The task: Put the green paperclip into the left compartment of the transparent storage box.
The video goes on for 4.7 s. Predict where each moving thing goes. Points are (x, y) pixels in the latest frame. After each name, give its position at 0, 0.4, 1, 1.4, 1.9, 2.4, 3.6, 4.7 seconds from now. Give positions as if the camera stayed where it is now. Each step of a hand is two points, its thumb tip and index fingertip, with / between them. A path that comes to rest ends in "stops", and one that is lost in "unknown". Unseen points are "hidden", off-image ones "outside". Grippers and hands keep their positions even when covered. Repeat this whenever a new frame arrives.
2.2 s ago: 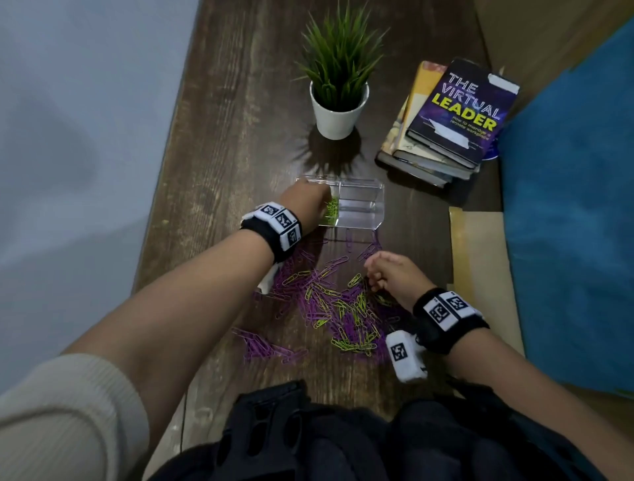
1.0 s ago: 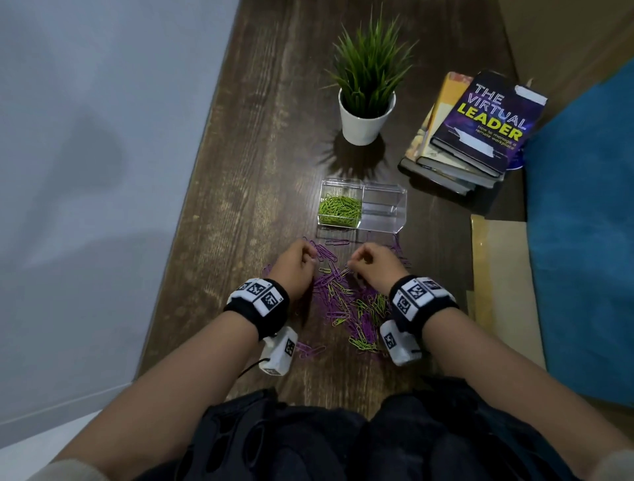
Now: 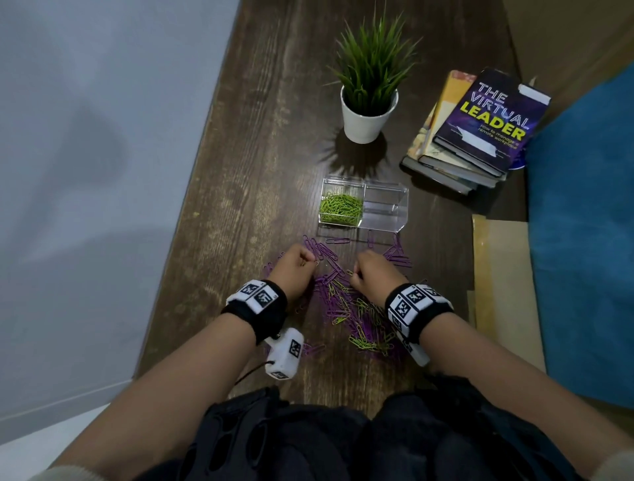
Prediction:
small bunch of green paperclips: hidden (375, 260) hidden hidden hidden hidden (344, 277) (351, 279)
left hand: (310, 260)/(313, 260) (318, 257)/(327, 265) (309, 276)/(306, 273) (315, 289)/(312, 284) (322, 262)/(319, 269) (314, 269)/(323, 268) (333, 293)/(319, 287) (340, 188)/(338, 190)
right hand: (355, 273)/(357, 273) (379, 260)/(371, 254) (363, 260)/(366, 262) (353, 288)/(359, 290) (348, 288)/(352, 286) (363, 269)/(352, 276) (344, 277)/(349, 274) (353, 284)/(360, 274)

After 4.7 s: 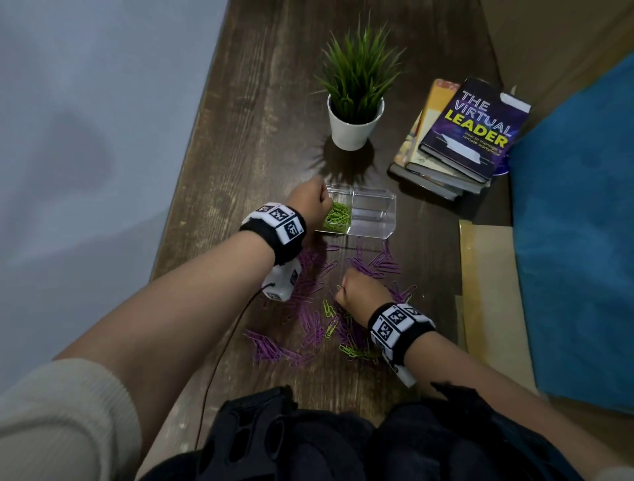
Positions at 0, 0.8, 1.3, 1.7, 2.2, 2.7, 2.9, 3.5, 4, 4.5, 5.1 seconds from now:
left hand: (327, 197)/(325, 199) (326, 298)/(333, 291) (320, 302)/(322, 294) (313, 299)/(313, 293) (312, 302)/(309, 297) (333, 296)/(335, 297) (338, 315)/(335, 307) (313, 297)/(311, 299) (331, 317)/(328, 303) (328, 310)/(323, 300) (312, 320)/(310, 308)
right hand: (342, 292)/(349, 282) (329, 199)/(323, 199) (399, 233)/(384, 228) (353, 301)/(350, 294) (345, 308)/(348, 306) (352, 305)/(355, 297) (355, 306)/(356, 298) (374, 287)/(363, 292) (345, 313)/(347, 309) (362, 299)/(354, 299) (333, 329)/(331, 321)

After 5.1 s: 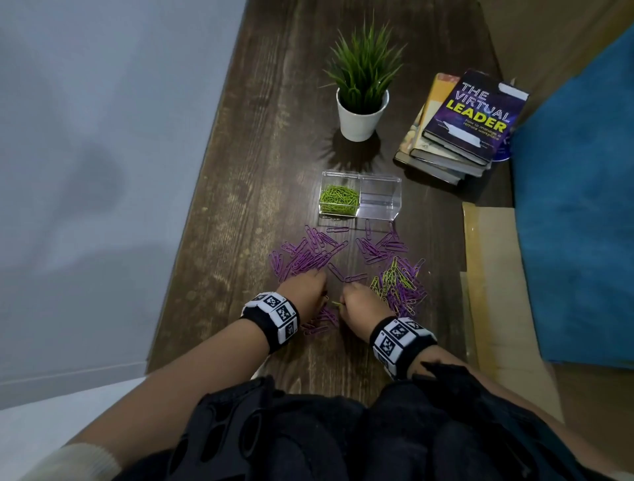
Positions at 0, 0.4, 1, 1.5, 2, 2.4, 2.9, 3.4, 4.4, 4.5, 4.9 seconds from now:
small bunch of green paperclips: hidden (388, 277) hidden hidden hidden (390, 295) (367, 220) hidden hidden hidden hidden
left hand: (325, 294)/(323, 283) (330, 291)/(324, 286) (371, 284)/(368, 288) (343, 290)/(337, 281) (362, 295)/(353, 285) (342, 294)/(337, 290) (349, 286)/(340, 280) (319, 238)/(317, 242) (376, 277)/(364, 268) (375, 279)/(365, 269) (358, 268)/(355, 272)
right hand: (344, 301)/(343, 295) (391, 283)/(381, 275) (389, 306)/(396, 307) (388, 297)/(392, 301) (383, 299)/(388, 302) (388, 296)/(393, 294) (365, 223)/(372, 224) (341, 187)/(338, 189) (384, 272)/(393, 277) (384, 271)/(389, 277) (400, 264)/(402, 268)

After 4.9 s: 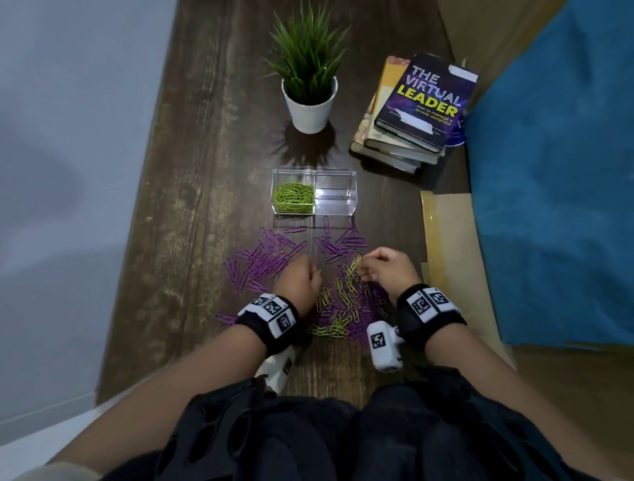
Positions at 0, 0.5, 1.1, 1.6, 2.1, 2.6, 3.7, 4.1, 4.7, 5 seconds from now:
left hand: (317, 270)/(314, 273) (336, 285)/(338, 282) (333, 282)/(334, 273) (347, 275)/(346, 265) (333, 279)/(337, 270) (331, 271)/(328, 269) (338, 261)/(337, 259) (331, 266)/(328, 260) (319, 275)/(314, 270) (345, 280)/(343, 272)
right hand: (359, 262)/(361, 265) (354, 282)/(357, 286) (374, 272)/(367, 269) (356, 290)/(365, 286) (350, 254)/(357, 267) (358, 259)/(364, 272) (352, 259)/(355, 269) (354, 270)/(360, 283) (352, 271)/(359, 276) (360, 267)/(363, 266)

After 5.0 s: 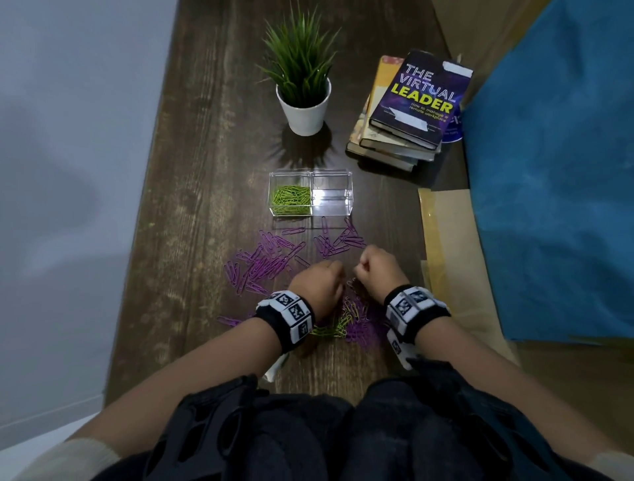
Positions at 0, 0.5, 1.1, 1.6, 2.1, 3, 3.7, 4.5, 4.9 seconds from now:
left hand: (343, 280)/(341, 271) (334, 280)/(333, 273) (332, 270)/(329, 266) (296, 210)/(296, 211) (290, 193)/(297, 187) (354, 289)/(358, 278) (341, 281)/(343, 273) (309, 273)/(323, 268) (302, 269)/(310, 271)
right hand: (358, 266)/(362, 266) (383, 262)/(388, 276) (378, 259)/(388, 267) (355, 265)/(358, 280) (327, 196)/(323, 207) (371, 256)/(366, 258) (380, 282)/(382, 286) (376, 290)/(378, 293) (387, 273)/(374, 273)

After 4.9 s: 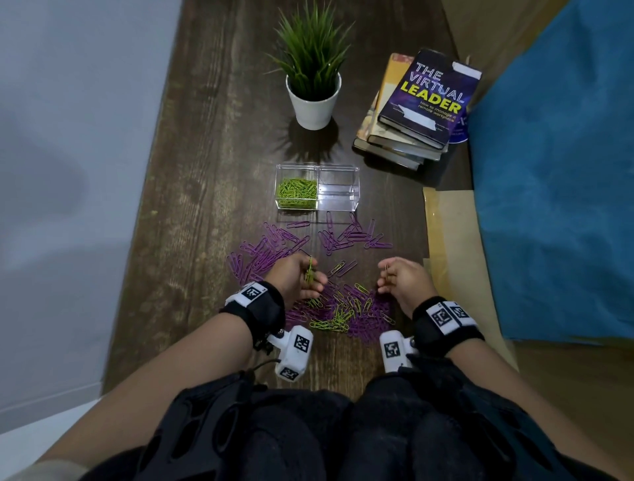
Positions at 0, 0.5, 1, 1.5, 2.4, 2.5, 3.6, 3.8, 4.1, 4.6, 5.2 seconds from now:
small bunch of green paperclips: (310, 275) (325, 262) hidden hidden hidden hidden hidden hidden (299, 294) (288, 191) (298, 174)
small bunch of green paperclips: (332, 323) (332, 323) (332, 323) (332, 323) (332, 323) (332, 323) (332, 323) (330, 318) (331, 314) (353, 284) (347, 207)
left hand: (307, 263)/(315, 265) (321, 255)/(329, 265) (331, 269)/(325, 266) (309, 253)/(305, 256) (301, 292)/(300, 292) (293, 284)/(292, 286) (325, 316)/(320, 308) (315, 313)/(312, 309) (301, 294)/(301, 298) (292, 192)/(291, 201) (294, 176)/(302, 171)
right hand: (391, 270)/(378, 269) (362, 286)/(364, 286) (371, 258)/(361, 266) (353, 260)/(355, 256) (339, 268)/(342, 262) (338, 270)/(342, 264) (352, 291)/(350, 284) (332, 320)/(333, 311) (332, 313)/(334, 312) (355, 285)/(353, 287) (351, 213)/(338, 203)

